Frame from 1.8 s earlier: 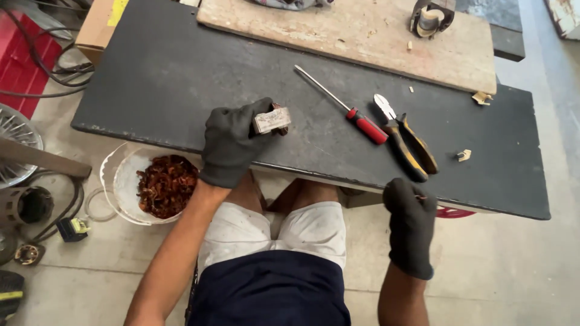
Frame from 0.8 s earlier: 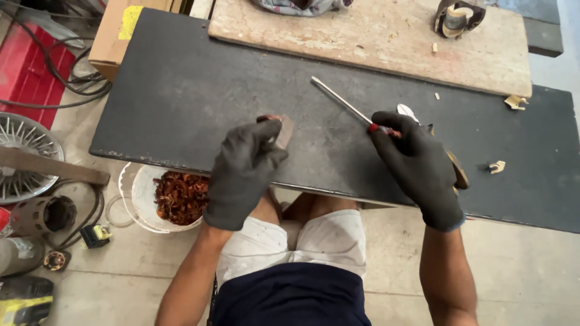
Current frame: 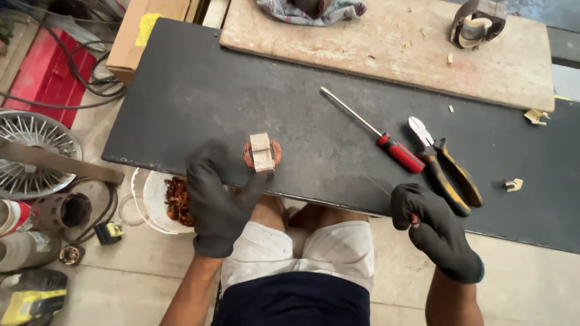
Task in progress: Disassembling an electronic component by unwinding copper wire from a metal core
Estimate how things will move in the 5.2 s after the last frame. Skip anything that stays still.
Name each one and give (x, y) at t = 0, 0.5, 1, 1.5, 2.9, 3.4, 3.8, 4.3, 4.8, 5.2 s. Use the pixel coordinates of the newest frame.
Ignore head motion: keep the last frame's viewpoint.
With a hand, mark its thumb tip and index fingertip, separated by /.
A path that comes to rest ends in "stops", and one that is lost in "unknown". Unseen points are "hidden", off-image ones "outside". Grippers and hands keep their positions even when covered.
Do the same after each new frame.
metal core with copper windings: (262, 152) (268, 159) (266, 167) (269, 168) (274, 151) (273, 155) (274, 153) (266, 156) (281, 150) (275, 151)
twisted copper wire bundle: (414, 219) (342, 264) (363, 248) (391, 227) (397, 224) stops
red-handled screwdriver: (376, 133) (376, 133) (376, 133) (376, 133) (376, 133) (376, 133) (376, 133) (376, 127) (349, 138) (349, 138)
left hand: (267, 170)/(222, 152) (278, 147)/(283, 157) (279, 155)/(267, 168) (276, 146)/(284, 156) (264, 176)/(251, 136) (258, 161)/(255, 149) (292, 181)/(269, 124) (284, 185)/(265, 123) (299, 181)/(274, 118) (281, 183)/(264, 122)
right hand: (410, 232)/(409, 229) (331, 275)/(342, 271) (325, 241)/(333, 252) (390, 233)/(403, 235) (305, 159)/(305, 145) (304, 152)/(304, 148) (326, 133)/(320, 124) (411, 111)/(403, 107) (310, 155)/(299, 118) (312, 168)/(302, 154)

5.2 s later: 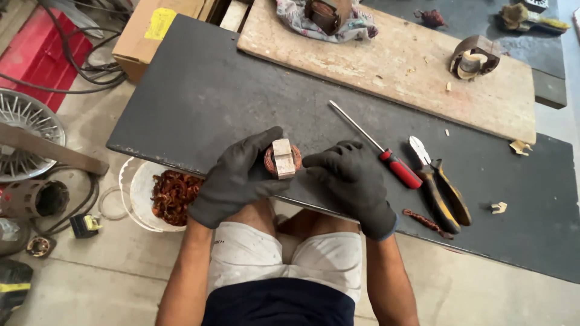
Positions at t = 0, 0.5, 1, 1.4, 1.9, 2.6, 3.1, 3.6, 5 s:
metal core with copper windings: (283, 158) (284, 161) (284, 158) (284, 156) (283, 161) (287, 166) (288, 168) (285, 170) (292, 167)
left hand: (286, 189)/(275, 129) (292, 193)/(279, 134) (292, 187)/(278, 131) (286, 179)/(278, 125) (273, 172)/(280, 135) (290, 171)/(285, 141) (290, 173)/(286, 138) (283, 175)/(280, 144) (281, 164)/(286, 143)
right hand: (315, 178)/(306, 164) (313, 180)/(310, 177) (306, 173)/(310, 164) (299, 176)/(306, 158) (328, 148)/(336, 144) (327, 135)/(344, 135) (317, 148)/(323, 136) (366, 139)/(381, 142) (399, 199)/(412, 169)

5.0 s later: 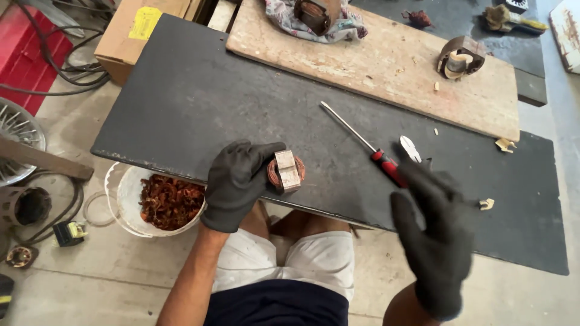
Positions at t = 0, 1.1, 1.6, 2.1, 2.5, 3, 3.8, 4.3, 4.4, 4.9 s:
left hand: (275, 168)/(279, 147) (273, 180)/(282, 148) (283, 172)/(293, 147) (284, 172)/(290, 148) (288, 175)/(291, 152) (290, 176)/(291, 151) (281, 196)/(288, 146) (272, 191)/(286, 144) (272, 191)/(288, 145) (279, 192)/(288, 144)
right hand: (393, 200)/(406, 171) (297, 177)/(311, 161) (303, 171)/(322, 161) (418, 167)/(428, 164) (325, 196)/(330, 161) (319, 195)/(318, 186) (303, 189)/(306, 166) (296, 177)/(312, 160) (293, 178)/(309, 160) (297, 182)/(311, 169)

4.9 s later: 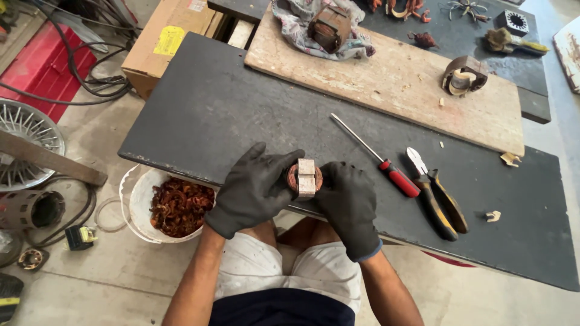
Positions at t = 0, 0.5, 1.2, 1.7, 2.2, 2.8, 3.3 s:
left hand: (290, 195)/(300, 149) (286, 194)/(300, 151) (319, 205)/(305, 142) (315, 205)/(304, 147) (313, 202)/(302, 148) (319, 199)/(302, 151) (319, 204)/(306, 149)
right hand: (306, 188)/(320, 175) (363, 165)/(377, 160) (324, 177)/(327, 154) (315, 181)/(321, 160) (353, 174)/(366, 178) (364, 212)/(389, 170) (326, 188)/(324, 184)

